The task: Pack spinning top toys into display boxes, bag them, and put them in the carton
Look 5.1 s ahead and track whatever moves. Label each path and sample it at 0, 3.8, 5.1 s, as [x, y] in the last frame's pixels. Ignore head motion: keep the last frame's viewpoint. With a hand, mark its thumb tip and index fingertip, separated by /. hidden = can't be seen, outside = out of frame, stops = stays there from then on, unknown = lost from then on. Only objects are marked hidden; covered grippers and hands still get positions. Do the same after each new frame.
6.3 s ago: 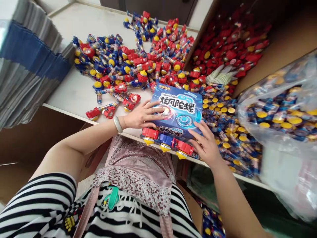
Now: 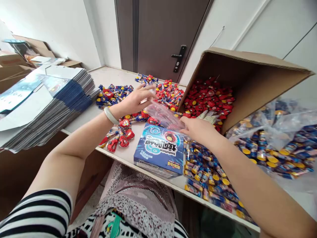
clear plastic bag: [163, 114] [166, 115] [171, 116]
right hand: [182, 129]/[182, 123] [181, 145]/[183, 140] [190, 146]/[186, 146]

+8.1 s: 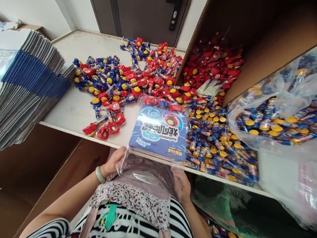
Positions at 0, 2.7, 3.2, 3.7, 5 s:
clear plastic bag: [156, 140] [153, 152] [150, 148] [149, 145] [155, 143]

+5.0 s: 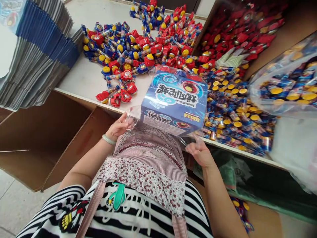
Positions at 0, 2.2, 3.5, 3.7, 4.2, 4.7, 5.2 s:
blue display box of spinning tops: [174, 100] [179, 85] [175, 88] [176, 86] [172, 100] [168, 106] [168, 106]
clear plastic bag: [171, 108] [180, 93] [174, 95] [173, 92] [169, 105] [165, 113] [166, 115]
left hand: [129, 123]/[132, 111] [146, 89]/[151, 88] [139, 88]/[143, 90] [147, 88]/[152, 91] [144, 97]/[148, 99] [135, 135]/[135, 139] [159, 151]/[160, 149]
right hand: [192, 146]/[188, 135] [203, 94]/[187, 97] [188, 132]/[188, 134] [185, 121]/[185, 119] [188, 137]/[184, 136] [185, 163]/[185, 165] [186, 161]/[185, 165]

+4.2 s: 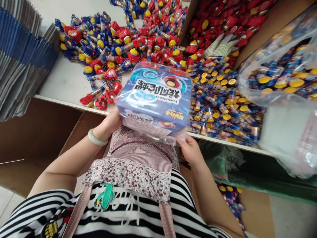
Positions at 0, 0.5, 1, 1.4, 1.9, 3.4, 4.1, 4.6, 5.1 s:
blue display box of spinning tops: [156, 99] [151, 107] stops
clear plastic bag: [155, 104] [152, 113] [152, 115] [152, 113] [152, 112] [148, 108] stops
left hand: [127, 98]/[133, 99] [124, 137]/[124, 141] [147, 152]/[149, 149] [152, 155]/[154, 153] [151, 153]/[149, 151] [159, 156]/[166, 148] [177, 157]/[175, 156] [177, 153]/[171, 154] [177, 151]/[170, 153]
right hand: [175, 135]/[173, 134] [174, 162]/[175, 163] [174, 160]/[175, 163] [176, 155]/[175, 157] [176, 153]/[175, 153] [181, 157]/[181, 157] [179, 156]/[178, 156] [174, 155]/[176, 150] [174, 151]/[174, 152]

